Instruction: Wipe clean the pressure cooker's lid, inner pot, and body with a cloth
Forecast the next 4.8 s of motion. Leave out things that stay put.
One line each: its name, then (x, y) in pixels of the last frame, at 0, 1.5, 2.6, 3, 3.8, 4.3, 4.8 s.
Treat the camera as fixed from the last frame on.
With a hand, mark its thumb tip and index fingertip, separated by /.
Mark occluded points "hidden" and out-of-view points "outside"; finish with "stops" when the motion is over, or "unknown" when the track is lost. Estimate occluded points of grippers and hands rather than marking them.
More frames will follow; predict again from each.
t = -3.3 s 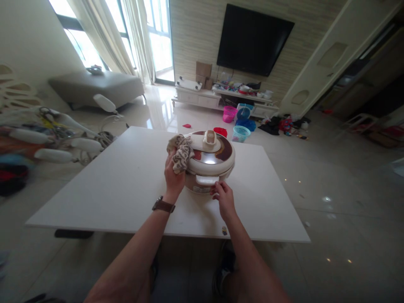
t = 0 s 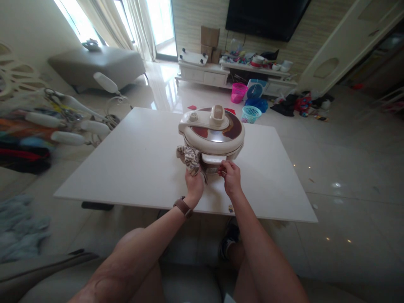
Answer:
brown patterned cloth: (190, 159) (192, 169) (180, 145) (181, 145) (185, 157) (207, 170) (211, 180)
left hand: (199, 163)/(198, 160) (188, 160)/(192, 160) (190, 150)/(188, 147) (190, 151)/(188, 147) (170, 147)/(181, 143) (192, 159)/(203, 157) (203, 168)/(210, 165)
right hand: (222, 160)/(222, 166) (221, 159)/(222, 165) (221, 160)/(223, 166) (221, 160)/(223, 166) (231, 159)/(225, 165) (231, 167)/(224, 166) (217, 183)/(215, 172)

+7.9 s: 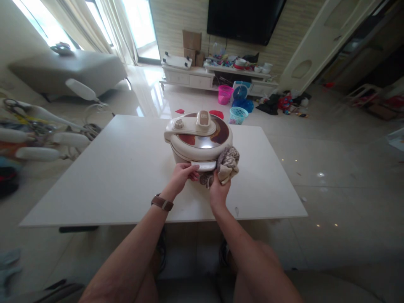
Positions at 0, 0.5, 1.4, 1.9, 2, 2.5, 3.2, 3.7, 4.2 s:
brown patterned cloth: (226, 165) (213, 179) (229, 164) (239, 161) (241, 161) (240, 161) (233, 168) (249, 181) (266, 193)
round pressure cooker lid: (201, 134) (201, 134) (201, 134) (201, 135) (201, 135) (191, 139) (177, 139) (173, 139) (172, 138)
beige pressure cooker body: (201, 161) (201, 161) (201, 161) (201, 161) (201, 160) (192, 166) (180, 168) (177, 168) (174, 168)
left hand: (201, 167)/(196, 173) (201, 166)/(196, 173) (201, 166)/(195, 175) (216, 162)/(219, 169) (215, 163)/(218, 170) (173, 170)/(172, 177) (143, 157)/(148, 166) (132, 146)/(138, 159) (137, 155)/(140, 159)
right hand: (216, 168)/(219, 166) (207, 177)/(208, 175) (222, 165)/(225, 163) (234, 162)/(238, 160) (236, 161)/(240, 159) (236, 161)/(240, 159) (232, 166)/(235, 163) unknown

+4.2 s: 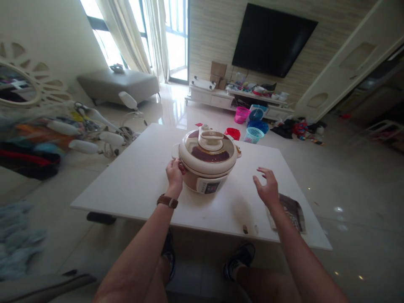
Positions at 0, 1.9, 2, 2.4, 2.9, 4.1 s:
round pressure cooker lid: (208, 149) (198, 149) (198, 149) (191, 147) (186, 145) (183, 144)
beige pressure cooker body: (206, 175) hidden hidden (188, 173) (184, 169) (182, 171)
right hand: (255, 175)/(256, 170) (192, 135)/(202, 133) (191, 135)/(201, 133) (185, 133)/(194, 131) (179, 131)/(187, 128) (174, 128)/(182, 127)

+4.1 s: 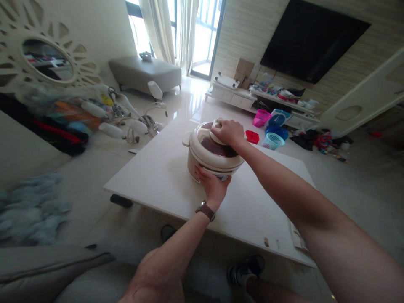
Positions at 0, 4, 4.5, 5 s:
round pressure cooker lid: (217, 145) (276, 196) (268, 199) (260, 200)
beige pressure cooker body: (210, 171) (216, 153) stops
left hand: (229, 177)/(197, 165) (244, 177)/(245, 179) (245, 182)/(243, 185) (246, 196)/(240, 188)

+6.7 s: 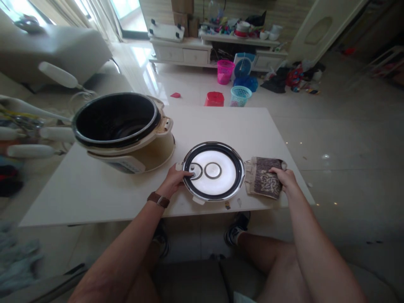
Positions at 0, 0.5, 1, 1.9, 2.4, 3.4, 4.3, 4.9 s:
brown patterned cloth: (255, 176) (224, 160) (212, 160) (209, 161) (212, 164) (211, 166) (217, 164) (201, 173)
left hand: (195, 174)/(188, 165) (192, 176)/(186, 165) (188, 166)/(188, 163) (186, 164)/(186, 164) (187, 164)/(187, 164) (189, 160)/(190, 162) (189, 162)/(190, 161) (186, 160)/(190, 160)

